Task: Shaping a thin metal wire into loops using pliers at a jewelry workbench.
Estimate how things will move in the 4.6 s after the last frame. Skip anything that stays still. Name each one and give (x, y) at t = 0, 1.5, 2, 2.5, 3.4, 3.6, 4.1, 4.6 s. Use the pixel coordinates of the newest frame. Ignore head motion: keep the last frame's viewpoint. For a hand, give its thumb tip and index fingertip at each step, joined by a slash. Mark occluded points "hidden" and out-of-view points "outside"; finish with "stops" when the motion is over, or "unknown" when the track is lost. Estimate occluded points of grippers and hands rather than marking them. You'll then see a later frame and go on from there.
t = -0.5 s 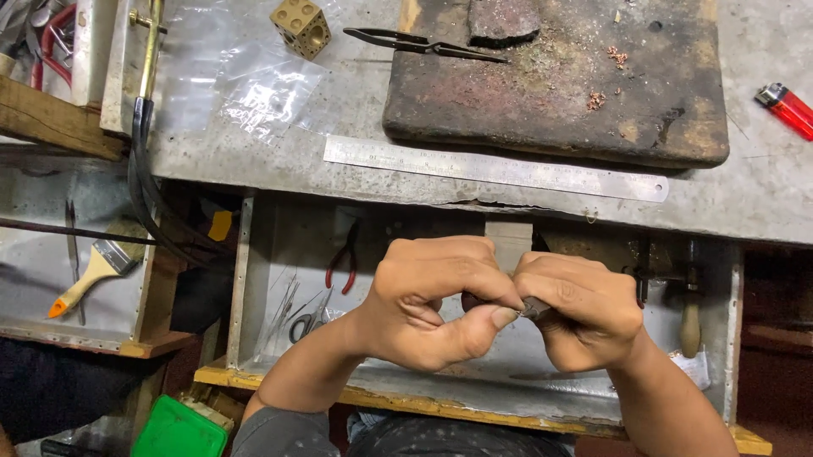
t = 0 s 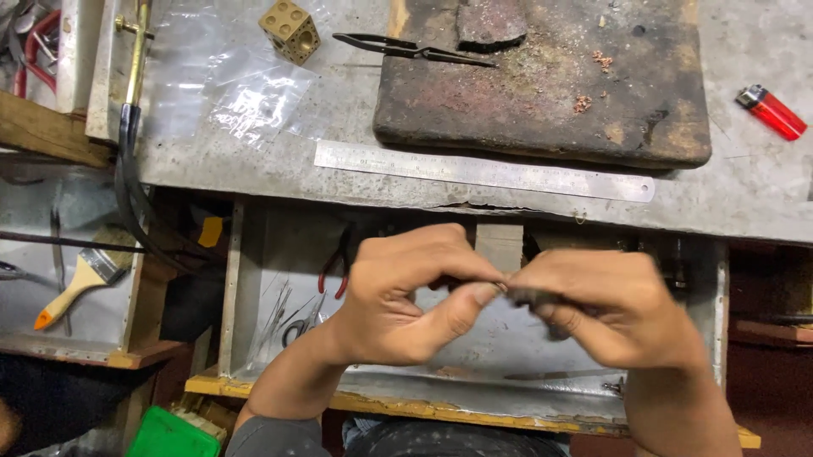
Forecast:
red-handled pliers: (539, 298) hidden (738, 185) stops
small looped wire piece: (502, 288) (447, 253) (460, 250) (508, 266) (510, 267) (506, 268) (511, 282) (506, 268)
left hand: (492, 287)/(501, 280) (439, 254)/(444, 249) (454, 248)/(457, 251) (496, 267)/(504, 265) (496, 267)/(502, 265) (496, 266)/(499, 267) (500, 282)/(505, 274) (498, 270)/(502, 263)
right hand: (546, 302)/(522, 285) (605, 76)/(607, 70) (652, 80)/(639, 86) (528, 283)/(561, 260) (527, 261)/(575, 256) (522, 266)/(565, 268) (523, 273)/(556, 268) (518, 283)/(520, 265)

